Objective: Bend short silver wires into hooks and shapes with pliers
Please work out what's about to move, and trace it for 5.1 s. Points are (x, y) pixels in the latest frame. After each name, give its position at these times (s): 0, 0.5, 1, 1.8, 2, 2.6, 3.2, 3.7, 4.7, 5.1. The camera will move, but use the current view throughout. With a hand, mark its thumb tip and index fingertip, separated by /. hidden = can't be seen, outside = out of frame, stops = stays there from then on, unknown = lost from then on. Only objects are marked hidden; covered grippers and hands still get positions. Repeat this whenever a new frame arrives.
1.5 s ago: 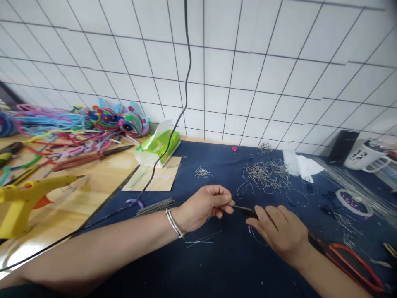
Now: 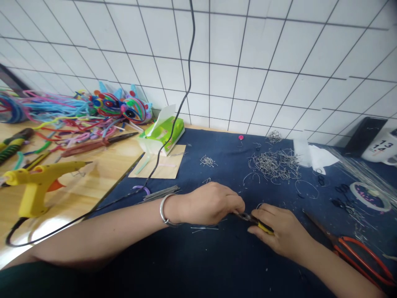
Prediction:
yellow-handled needle-nose pliers: (254, 221) (256, 211) (254, 215) (253, 217) (253, 217) (252, 219) (249, 217) (252, 219) (247, 215) (248, 216)
short silver wire: (239, 214) (235, 198) (235, 202) (234, 208) (234, 208) (234, 212) (231, 207) (237, 207) (209, 182) (208, 185)
left hand: (233, 208)/(242, 216) (236, 195)/(236, 193) (237, 197)/(237, 194) (238, 204)/(240, 201) (238, 206)/(240, 203) (238, 208)/(240, 206) (237, 202)/(237, 199) (234, 203)/(241, 207) (214, 178)/(216, 183) (213, 180)/(215, 185)
right hand: (254, 228)/(252, 217) (257, 217)/(258, 205) (257, 221)/(257, 208) (258, 223)/(257, 211) (259, 221)/(256, 210) (259, 222)/(255, 213) (254, 224)/(253, 211) (253, 225)/(252, 214) (249, 225)/(248, 212) (250, 226)/(249, 212)

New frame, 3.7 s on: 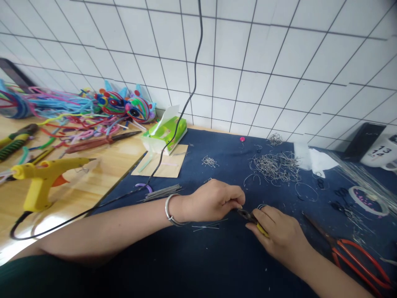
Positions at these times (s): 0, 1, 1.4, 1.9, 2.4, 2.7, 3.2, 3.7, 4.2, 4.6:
yellow-handled needle-nose pliers: (252, 219) (248, 215) (248, 216) (248, 216) (249, 217) (253, 211) (258, 209) (257, 210) (256, 210) (254, 213)
short silver wire: (238, 207) (211, 182) (210, 184) hidden hidden hidden hidden hidden hidden hidden
short silver wire: hidden hidden hidden hidden (226, 202) (232, 199) (237, 197) (237, 199) stops
left hand: (236, 203)/(242, 207) (216, 178)/(217, 183) (215, 180)/(217, 185) (210, 198)/(210, 202) (224, 203)/(238, 204) (238, 194)/(237, 197) (240, 190)/(235, 194) (240, 193)/(236, 196) (240, 193)/(235, 197) (238, 197)/(236, 200)
right hand: (253, 225)/(253, 214) (250, 225)/(249, 212) (250, 226)/(249, 213) (250, 226)/(249, 213) (251, 226)/(249, 215) (254, 218)/(254, 207) (262, 215)/(262, 202) (261, 217)/(261, 205) (261, 218)/(260, 206) (257, 220)/(257, 210)

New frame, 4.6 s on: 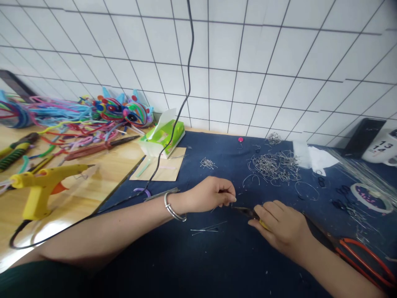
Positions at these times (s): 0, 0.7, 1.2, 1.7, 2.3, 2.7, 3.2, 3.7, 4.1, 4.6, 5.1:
short silver wire: (233, 204) (237, 209) (232, 197) (235, 205) (235, 208) (234, 208) (236, 207) (235, 209) (229, 198) (213, 191) hidden
left hand: (236, 199)/(233, 202) (235, 204)/(238, 208) (234, 191)/(231, 196) (240, 199)/(235, 203) (240, 202)/(235, 206) (240, 203)/(235, 206) (237, 200)/(236, 204) (237, 205)/(239, 210) (232, 196)/(234, 200) (217, 192)/(215, 192) (221, 197)/(221, 200)
right hand: (256, 222)/(256, 211) (255, 226)/(255, 219) (257, 217)/(259, 205) (258, 223)/(257, 210) (257, 223)/(256, 211) (257, 223)/(255, 211) (252, 225)/(252, 212) (251, 228)/(251, 222) (249, 228)/(249, 215) stops

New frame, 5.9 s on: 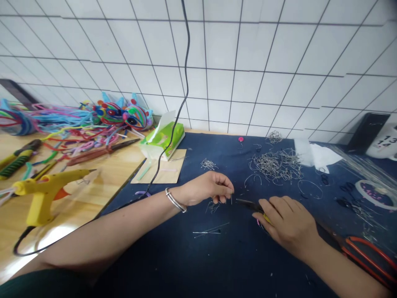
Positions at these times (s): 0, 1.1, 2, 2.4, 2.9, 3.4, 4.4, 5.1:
yellow-handled needle-nose pliers: (257, 208) (255, 213) (258, 216) (258, 212) (257, 213) (255, 214) (257, 217) (254, 219)
short silver wire: (231, 199) (234, 203) (238, 204) (236, 199) (238, 201) (238, 204) (238, 203) (227, 193)
left hand: (233, 192)/(234, 193) (236, 198)/(237, 197) (237, 200)/(240, 204) (235, 195)/(239, 196) (238, 195)/(238, 193) (240, 199)/(240, 196) (236, 197)/(241, 199) (228, 190)/(232, 191)
right hand: (261, 216)/(261, 203) (262, 220)/(259, 208) (259, 224)/(257, 215) (258, 219)/(258, 209) (262, 219)/(261, 207) (262, 220)/(259, 208) (258, 223)/(257, 212) (254, 228)/(254, 213)

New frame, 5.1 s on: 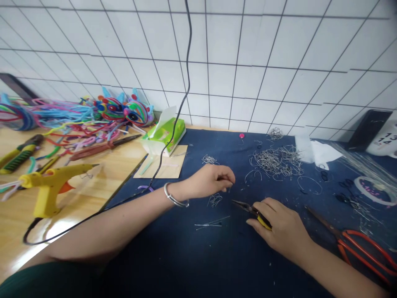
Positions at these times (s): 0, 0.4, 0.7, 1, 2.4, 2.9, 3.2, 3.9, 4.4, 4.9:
short silver wire: (228, 187) (213, 186) hidden hidden hidden hidden hidden hidden hidden hidden
short silver wire: hidden hidden hidden (215, 198) (231, 200) (230, 202) (229, 203) (233, 207) (232, 199) (234, 202)
left hand: (229, 184)/(233, 185) (215, 181)/(218, 187) (216, 189)/(219, 195) (212, 196)/(213, 198) (233, 195)/(234, 196) (231, 197)/(233, 199) (231, 196)/(232, 200) (227, 201)/(233, 206) (234, 193)/(234, 196) (236, 199)/(236, 202)
right hand: (254, 220)/(254, 207) (254, 219)/(253, 207) (254, 218)/(253, 206) (254, 218)/(252, 207) (260, 216)/(259, 203) (260, 216)/(259, 205) (258, 218)/(256, 206) (253, 222)/(253, 214) (259, 215)/(259, 204) (258, 217)/(256, 207)

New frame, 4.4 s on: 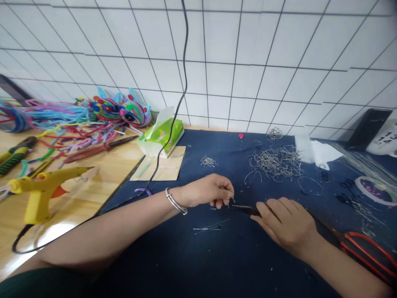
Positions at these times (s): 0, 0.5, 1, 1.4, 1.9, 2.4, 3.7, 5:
short silver wire: (232, 202) (234, 205) (233, 206) (236, 208) (220, 191) (209, 192) hidden hidden
short silver wire: hidden hidden hidden hidden hidden hidden (220, 208) (229, 207)
left hand: (234, 196)/(233, 199) (236, 202)/(236, 206) (236, 201)/(236, 204) (231, 201)/(240, 207) (219, 185)/(225, 191) (213, 184)/(214, 189) (223, 198)/(225, 206) (232, 199)/(231, 202)
right hand: (260, 218)/(259, 207) (259, 221)/(256, 210) (258, 223)/(255, 211) (255, 225)/(253, 216) (252, 226)/(252, 213) (253, 224)/(252, 213) (254, 224)/(252, 212) (262, 217)/(258, 207)

